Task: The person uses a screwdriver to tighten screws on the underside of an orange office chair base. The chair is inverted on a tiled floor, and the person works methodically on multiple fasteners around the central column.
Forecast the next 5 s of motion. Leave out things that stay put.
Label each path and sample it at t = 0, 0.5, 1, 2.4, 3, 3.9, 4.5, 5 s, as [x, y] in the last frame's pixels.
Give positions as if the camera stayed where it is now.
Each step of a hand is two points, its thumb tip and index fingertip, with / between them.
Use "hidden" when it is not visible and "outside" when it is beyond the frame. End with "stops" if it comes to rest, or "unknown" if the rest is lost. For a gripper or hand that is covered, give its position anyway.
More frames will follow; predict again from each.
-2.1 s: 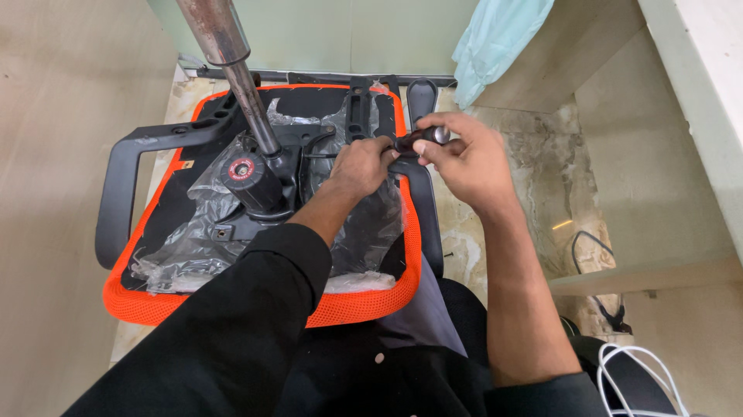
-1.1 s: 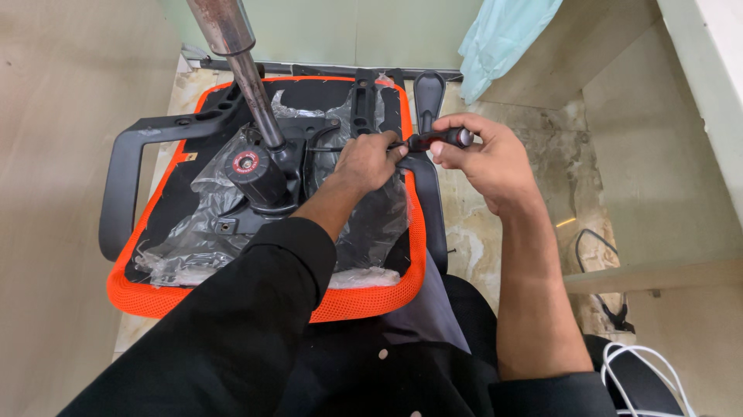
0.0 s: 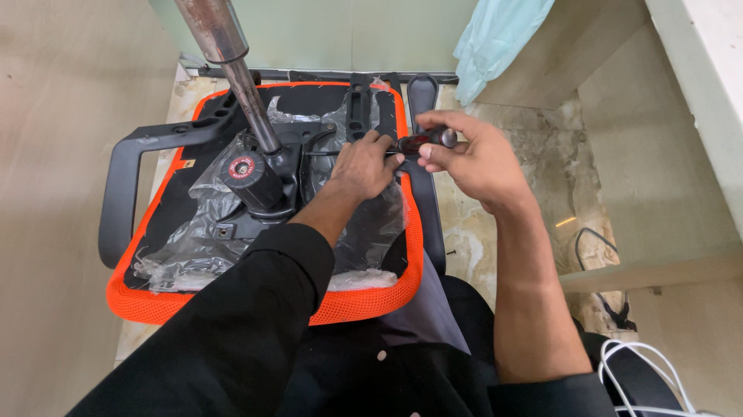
right hand: [426, 150]/[419, 123] [431, 142]/[431, 118] [421, 150]/[419, 122] [417, 153]/[416, 126] [406, 159]/[412, 132] [412, 159]/[413, 128] [408, 150]/[413, 125] [403, 155]/[408, 132]

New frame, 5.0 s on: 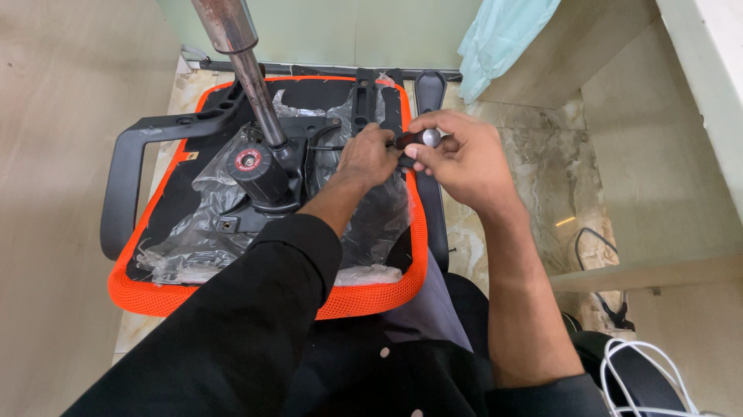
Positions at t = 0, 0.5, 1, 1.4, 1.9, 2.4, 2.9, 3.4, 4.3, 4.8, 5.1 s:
right hand: [407, 151]/[412, 127] [410, 155]/[425, 128] [423, 160]/[423, 136] [419, 139]/[445, 123] [413, 150]/[433, 133] [418, 151]/[432, 125] [415, 161]/[413, 134] [417, 153]/[407, 133] [413, 157]/[421, 129] [406, 163]/[425, 134] [411, 158]/[415, 135]

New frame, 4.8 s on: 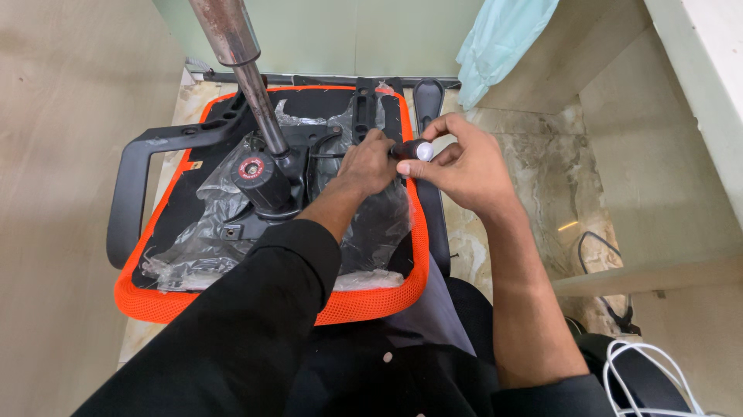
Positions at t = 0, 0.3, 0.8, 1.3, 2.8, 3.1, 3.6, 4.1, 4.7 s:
screwdriver with dark red handle and silver cap: [407, 151] [413, 149] [411, 144] [416, 148] [417, 139] [421, 147] [418, 148] [410, 148] [411, 152]
right hand: [407, 168]/[426, 139] [411, 163]/[416, 140] [399, 146]/[426, 132] [404, 143]/[414, 142] [416, 135]/[442, 129] [418, 152]/[437, 136] [414, 147]/[439, 139] [399, 145]/[427, 138] [411, 169]/[420, 139]

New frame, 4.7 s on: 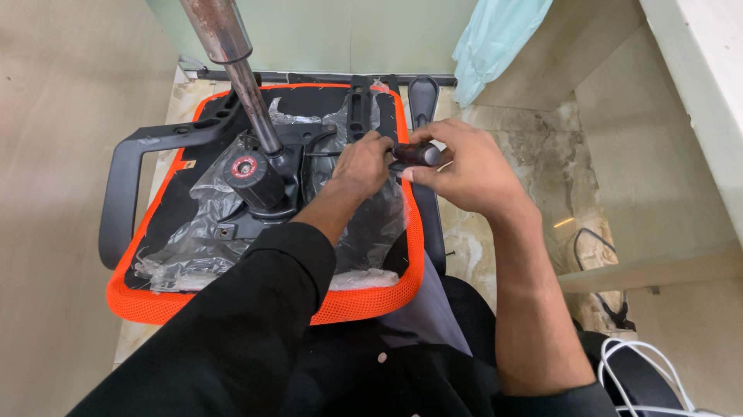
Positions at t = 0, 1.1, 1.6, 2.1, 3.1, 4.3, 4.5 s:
screwdriver with dark red handle and silver cap: [409, 152] [421, 144] [416, 141] [413, 146] stops
right hand: [408, 169]/[417, 139] [427, 143]/[435, 127] [415, 138]/[435, 129] [411, 149]/[433, 135] [416, 142]/[437, 146] [413, 164]/[419, 134] [416, 146]/[442, 139]

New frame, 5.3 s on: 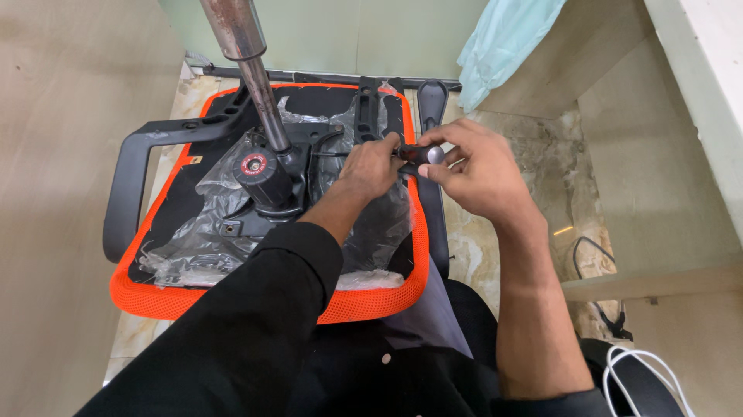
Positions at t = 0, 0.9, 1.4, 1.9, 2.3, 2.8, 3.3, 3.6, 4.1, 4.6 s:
right hand: [421, 171]/[427, 142] [422, 174]/[437, 143] [427, 176]/[436, 145] [426, 176]/[433, 144] [425, 181]/[438, 142] [427, 176]/[433, 143] [423, 174]/[430, 141] [421, 171]/[444, 143] [419, 171]/[438, 141] [421, 178]/[434, 148]

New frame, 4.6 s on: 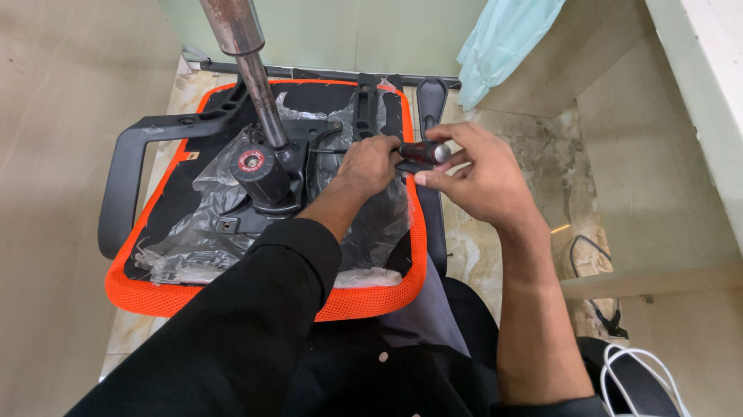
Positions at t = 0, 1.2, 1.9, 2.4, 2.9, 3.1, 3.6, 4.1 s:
screwdriver with dark red handle and silver cap: [418, 151] [428, 145] [422, 146] [421, 148] [420, 144] [427, 143] stops
right hand: [420, 177]/[434, 147] [436, 141]/[449, 130] [431, 161]/[436, 128] [421, 161]/[442, 139] [425, 155]/[444, 131] [435, 144]/[454, 131] [433, 150]/[448, 128] [440, 155]/[444, 126]

